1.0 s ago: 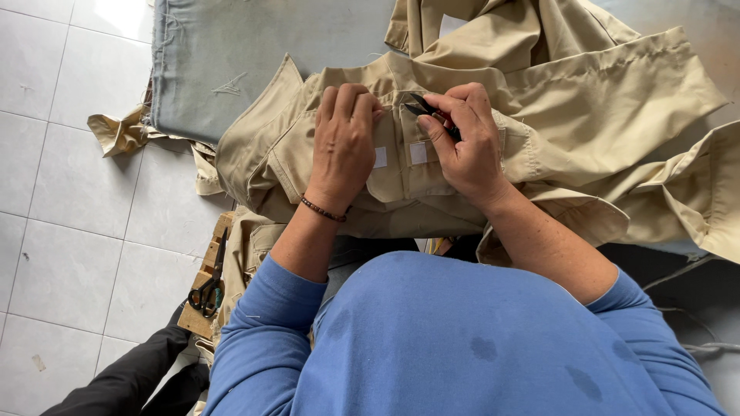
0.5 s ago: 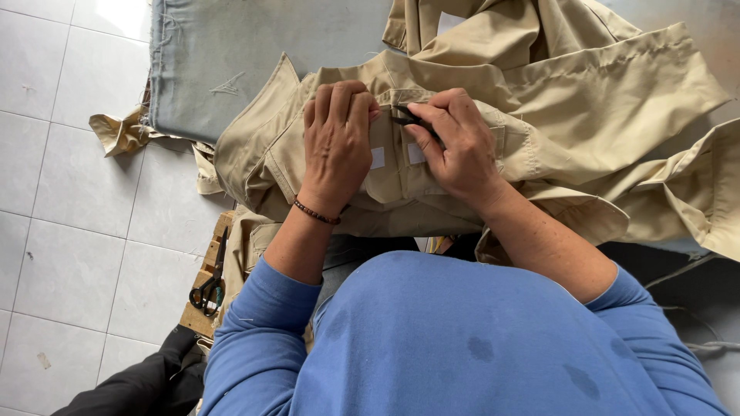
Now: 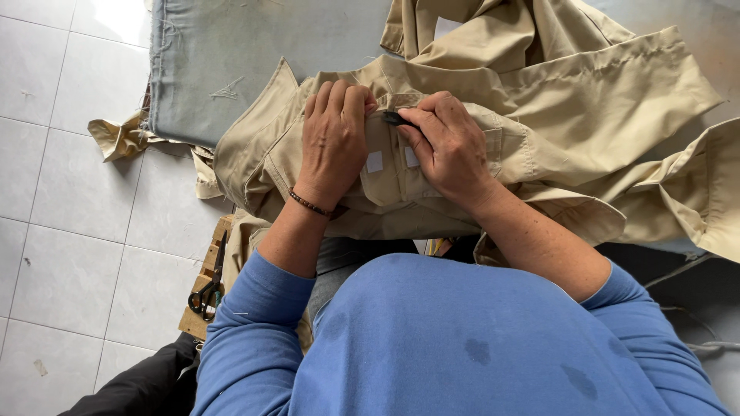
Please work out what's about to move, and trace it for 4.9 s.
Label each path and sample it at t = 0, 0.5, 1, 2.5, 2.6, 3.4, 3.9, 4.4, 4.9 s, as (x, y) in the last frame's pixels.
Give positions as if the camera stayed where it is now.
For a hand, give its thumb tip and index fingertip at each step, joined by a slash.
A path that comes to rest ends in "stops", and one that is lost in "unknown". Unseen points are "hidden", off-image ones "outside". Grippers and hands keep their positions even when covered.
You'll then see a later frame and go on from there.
black thread snips: (400, 120) (395, 120) (445, 122) (467, 150) (455, 136) (503, 22) (455, 49) (409, 76) (364, 101)
khaki work shirt with flap pocket: (458, 153) (455, 152) (450, 151) (450, 151) (450, 151) (445, 146) (454, 148) (452, 145) (442, 148)
left hand: (371, 101)/(365, 111) (352, 95)/(359, 102) (356, 135)/(349, 122) (276, 146)/(281, 141) (293, 126)/(289, 116) (321, 108)/(314, 103) (344, 107)/(332, 114) (308, 80)/(312, 89) (308, 86)/(311, 98)
right hand: (400, 121)/(402, 110) (400, 122)/(397, 112) (431, 124)/(432, 103) (430, 147)/(423, 143) (420, 127)/(422, 124) (477, 26)/(478, 38) unknown

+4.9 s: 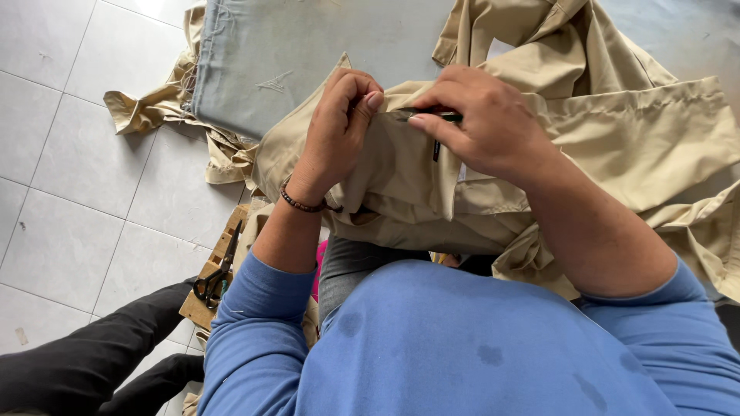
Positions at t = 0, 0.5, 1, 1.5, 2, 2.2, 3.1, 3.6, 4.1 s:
black thread snips: (430, 114) (415, 109) (415, 108) (452, 80) (492, 99) (510, 98) (510, 97) (566, 106) (611, 128)
khaki work shirt with flap pocket: (495, 169) (495, 171) (497, 171) (498, 167) (498, 167) (498, 167) (498, 167) (507, 166) (511, 169)
left hand: (377, 92)/(377, 104) (381, 93)/(381, 103) (381, 93)/(381, 103) (293, 69)/(275, 24) (296, 77)/(300, 67) (289, 121)/(284, 107) (288, 147)/(292, 153) (330, 166)/(328, 165) (304, 110)/(302, 116)
right hand: (416, 118)/(418, 109) (399, 110)/(405, 111) (398, 109)/(402, 110) (436, 87)/(438, 84) (465, 102)/(469, 109) (486, 92)/(487, 102) (488, 94)/(491, 105) (546, 99)/(544, 111) (617, 112)/(587, 120)

